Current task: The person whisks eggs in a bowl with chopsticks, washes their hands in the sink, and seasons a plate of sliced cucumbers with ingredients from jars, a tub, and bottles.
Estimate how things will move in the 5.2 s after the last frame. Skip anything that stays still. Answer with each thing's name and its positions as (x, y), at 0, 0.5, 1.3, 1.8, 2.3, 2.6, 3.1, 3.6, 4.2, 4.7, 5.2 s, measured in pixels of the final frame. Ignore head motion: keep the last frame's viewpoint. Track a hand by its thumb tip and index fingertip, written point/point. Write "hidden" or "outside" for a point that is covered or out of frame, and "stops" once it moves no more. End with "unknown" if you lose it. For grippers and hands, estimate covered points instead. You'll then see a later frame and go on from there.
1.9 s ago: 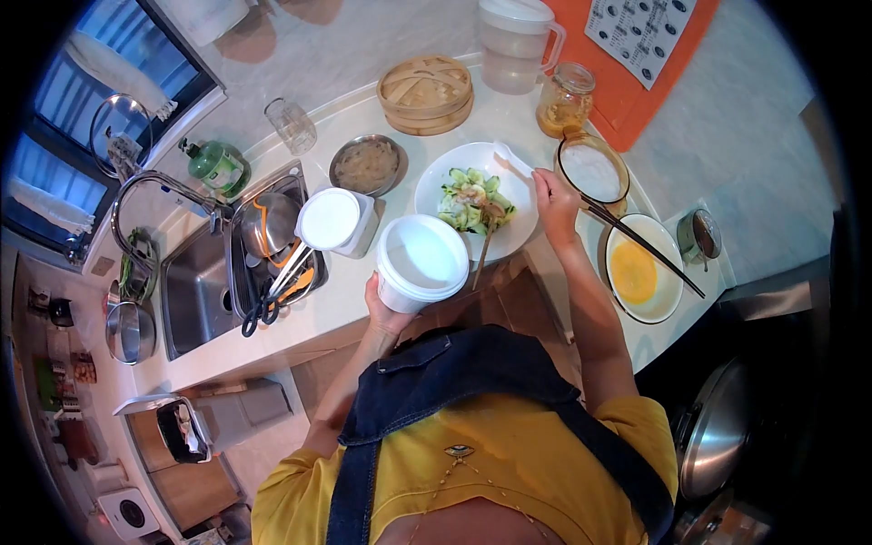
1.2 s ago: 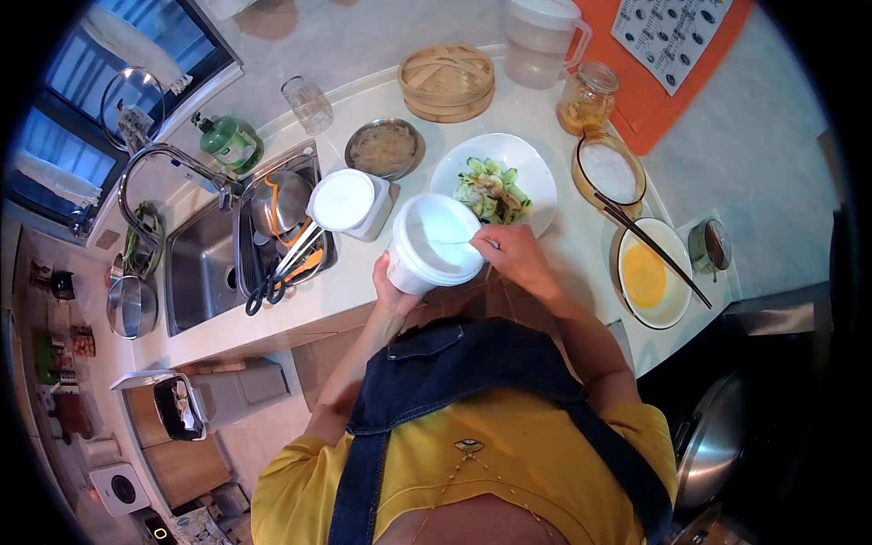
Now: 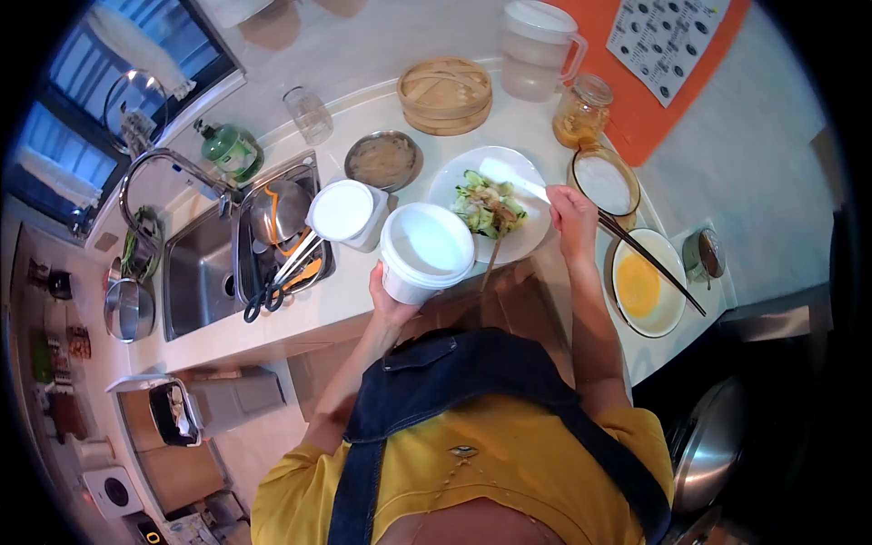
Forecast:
white plastic tub: (425, 255) (391, 276) (331, 280) (345, 284) (346, 276) (347, 271) (360, 273) (368, 280) (364, 283) (363, 275) (360, 343)
round white lid with green and blue print: (341, 210) (341, 210) (338, 209) (291, 268) (315, 268) (337, 259) (350, 260) (361, 274) (355, 278) (354, 265) (346, 350)
left hand: (374, 260)/(412, 239) (363, 271)/(391, 253) (295, 285)/(321, 267) (314, 279)/(340, 267) (328, 267)/(344, 258) (329, 260)/(340, 251) (344, 245)/(357, 242) (336, 253)/(344, 253) (341, 241)/(359, 248) (338, 240)/(352, 240) (303, 320)/(343, 276)
right hand: (552, 190)/(547, 191) (404, 284)/(396, 275) (373, 200)/(384, 200) (326, 301)/(317, 296) (341, 303)/(326, 289) (353, 290)/(339, 277) (354, 246)/(357, 221) (378, 227)/(398, 226) (357, 232)/(372, 237) (382, 240)/(400, 247) (394, 352)/(401, 341)

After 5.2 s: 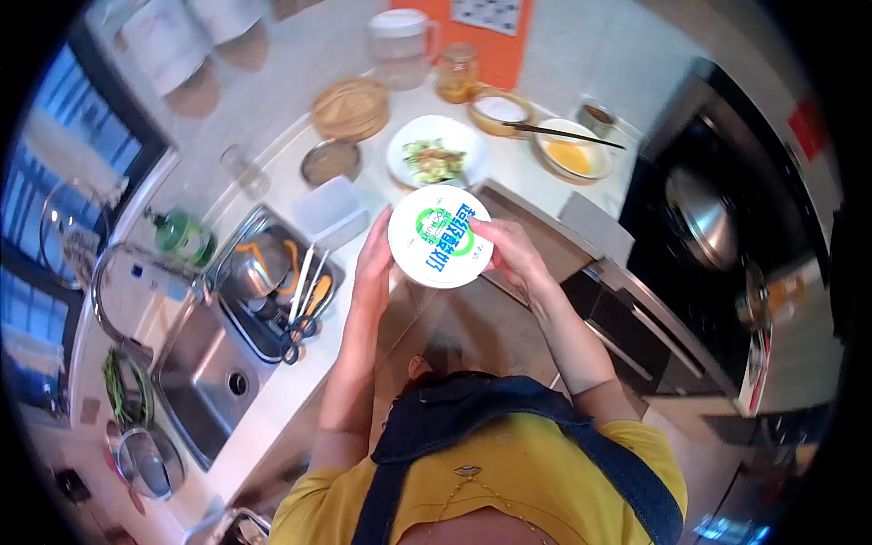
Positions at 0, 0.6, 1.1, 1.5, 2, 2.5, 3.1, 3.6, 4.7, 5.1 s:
white plastic tub: (439, 243) (767, 400) (803, 402) hidden hidden hidden hidden hidden hidden hidden
round white lid with green and blue print: (440, 236) (795, 375) hidden hidden hidden hidden hidden hidden hidden hidden
left hand: (390, 237)/(390, 211) (758, 393)/(761, 375) (803, 396)/(805, 384) unknown
right hand: (472, 220)/(463, 232) (780, 442)/(808, 394) unknown

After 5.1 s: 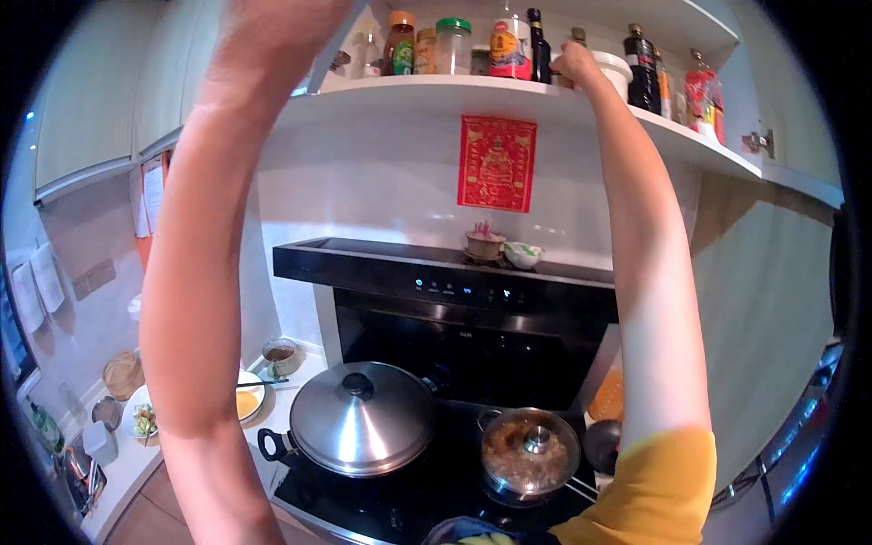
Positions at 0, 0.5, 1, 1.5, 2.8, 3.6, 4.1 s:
dark vinegar bottle with gold label: (538, 50) (556, 45) (576, 40) (599, 35) outside (64, 421) (62, 362)
light wood cabinet door: (331, 41) (339, 56) (345, 69) (566, 3) hidden hidden hidden
left hand: outside (511, 4)/outside (501, 44)/(515, 33) (539, 14)/outside outside/(241, 521) (65, 448)/(89, 443) (61, 386)/(78, 382)
right hand: (549, 61)/(558, 50) (505, 62)/(522, 63) (524, 61)/(542, 60) outside outside/(127, 410) (63, 391)/(61, 387) (65, 337)/(64, 338)

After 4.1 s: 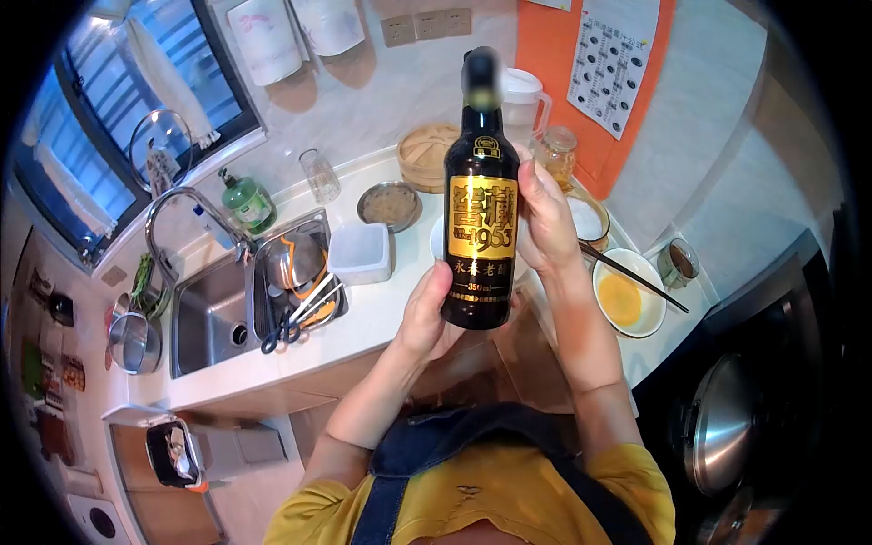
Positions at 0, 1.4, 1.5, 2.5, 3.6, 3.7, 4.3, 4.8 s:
dark vinegar bottle with gold label: (480, 207) (411, 227) (411, 229) (406, 204) (399, 288) (399, 290) (417, 287) (399, 245)
left hand: (435, 257)/(496, 251) (380, 246)/(422, 253) (383, 249)/(422, 253) (411, 247)/(397, 210) (389, 316)/(396, 279) (388, 315)/(396, 279) (397, 311)/(398, 273) (386, 268)/(397, 253)
right hand: (532, 157)/(485, 140) (429, 218)/(427, 197) (428, 221)/(427, 201) (428, 168)/(423, 147) (429, 300)/(428, 268) (432, 305)/(427, 272) (429, 280)/(425, 263) (520, 253)/(524, 251)

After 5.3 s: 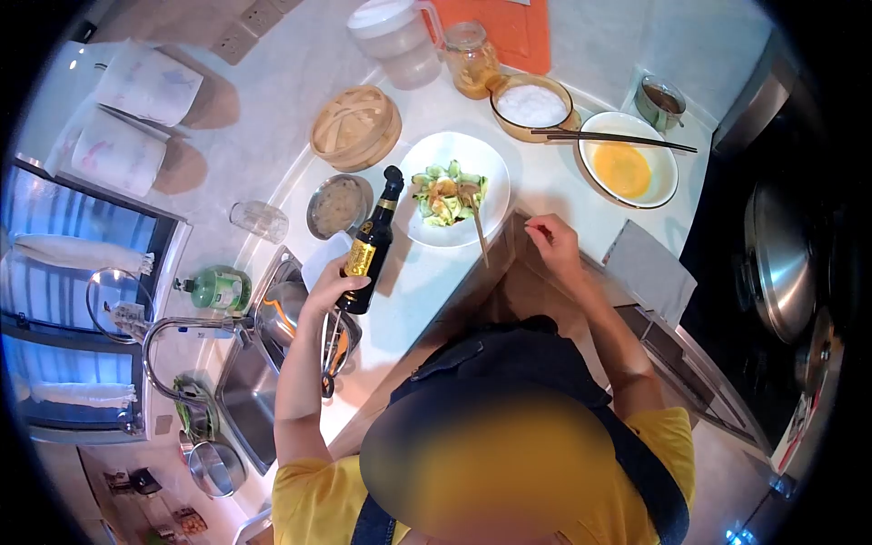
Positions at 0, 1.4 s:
left hand: (367, 280)/(369, 261) (349, 278)/(352, 262)
right hand: (530, 229)/(531, 223) (503, 233)/(498, 220)

